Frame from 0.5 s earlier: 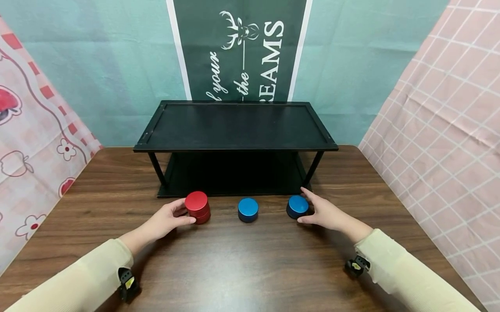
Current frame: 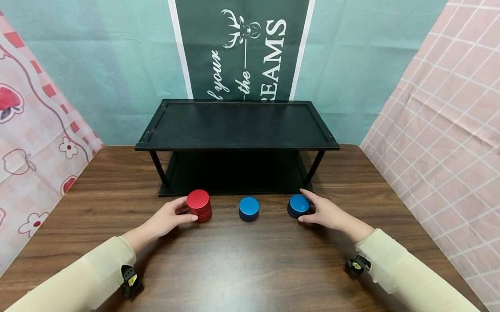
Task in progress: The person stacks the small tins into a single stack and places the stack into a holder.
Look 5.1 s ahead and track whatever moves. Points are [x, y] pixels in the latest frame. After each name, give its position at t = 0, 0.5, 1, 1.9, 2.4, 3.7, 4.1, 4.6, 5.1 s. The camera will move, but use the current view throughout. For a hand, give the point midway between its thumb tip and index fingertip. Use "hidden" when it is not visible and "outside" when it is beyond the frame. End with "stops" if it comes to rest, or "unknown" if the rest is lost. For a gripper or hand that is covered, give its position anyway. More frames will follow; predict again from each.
blue round tin: [298, 205] [299, 205] [298, 205] [299, 201] [299, 196] [296, 191] [290, 189] [284, 189] [277, 189]
right hand: [306, 205] [306, 206] [305, 207] [305, 203] [305, 198] [301, 192] [295, 191] [289, 191] [283, 190]

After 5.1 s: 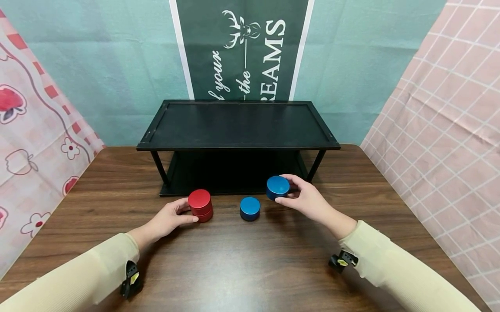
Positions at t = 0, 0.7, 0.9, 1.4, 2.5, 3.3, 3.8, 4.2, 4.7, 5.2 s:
blue round tin: [278, 188] [269, 188] [267, 188] [262, 188] [255, 189] [251, 189] [246, 190] [241, 190] [233, 190] [224, 190]
right hand: [283, 189] [274, 189] [271, 189] [267, 189] [260, 190] [254, 191] [249, 192] [245, 192] [236, 192] [227, 191]

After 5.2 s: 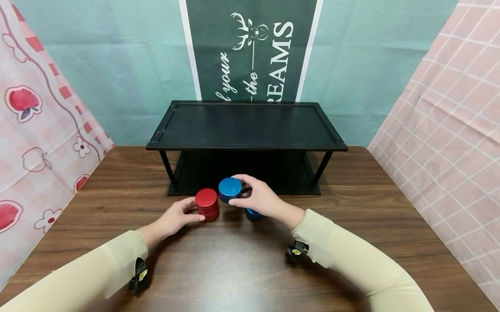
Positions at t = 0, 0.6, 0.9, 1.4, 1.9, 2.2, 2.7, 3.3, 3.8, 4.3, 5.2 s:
blue round tin: [230, 190] [220, 190] [212, 191] [207, 191] stops
blue round tin: [254, 215] [254, 215] [254, 215] [254, 215] [254, 215] [254, 215] [254, 215] [254, 215] [254, 215] [255, 209] [256, 197]
right hand: [234, 191] [222, 192] [215, 193] [210, 192] [209, 191] [215, 192] [230, 192] [248, 197] [258, 206] [259, 209] [260, 197]

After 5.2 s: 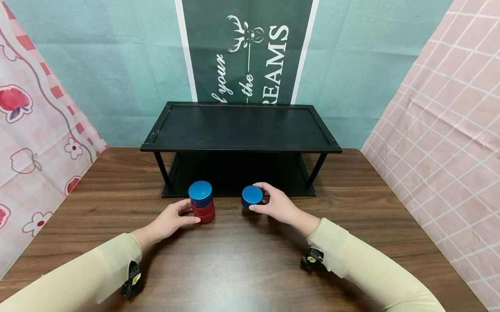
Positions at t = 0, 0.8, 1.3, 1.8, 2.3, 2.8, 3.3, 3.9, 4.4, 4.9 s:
blue round tin: [252, 198] [250, 191] [246, 186] [242, 183] [233, 182] [226, 182] [218, 181] [203, 182] stops
right hand: [256, 198] [254, 191] [249, 187] [245, 184] [237, 182] [229, 181] [219, 181] [204, 182] [201, 182] [208, 190]

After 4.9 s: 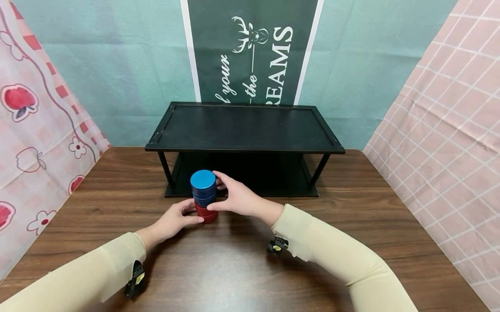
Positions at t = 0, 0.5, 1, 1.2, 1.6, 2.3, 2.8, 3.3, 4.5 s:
red round tin: [206, 213] [207, 212] [207, 211] [208, 211] [208, 210] [217, 208] [228, 207] [237, 206] [254, 185]
blue round tin: [205, 200] [206, 199] [206, 199] [207, 199] [208, 197] [219, 196] [232, 195] [242, 194] [265, 171]
blue round tin: [204, 184] [204, 184] [203, 183] [204, 183] [205, 182] [215, 180] [228, 178] [239, 178] [258, 149]
left hand: [207, 211] [208, 210] [207, 210] [209, 211] [209, 210] [217, 208] [228, 207] [237, 206] [255, 186]
right hand: [212, 190] [213, 211] [211, 211] [212, 212] [213, 210] [221, 209] [232, 208] [240, 207] [260, 186]

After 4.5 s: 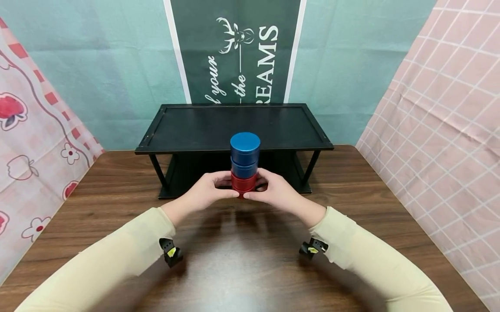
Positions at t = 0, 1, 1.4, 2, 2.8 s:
red round tin: [244, 184] [243, 153] [243, 143] [242, 133] [241, 128]
blue round tin: [245, 170] [244, 132] [243, 122] [243, 112] [241, 107]
blue round tin: [245, 148] [246, 106] [245, 96] [245, 88] [242, 84]
left hand: [244, 185] [244, 155] [243, 144] [242, 134] [241, 128]
right hand: [249, 185] [249, 156] [249, 145] [248, 135] [248, 128]

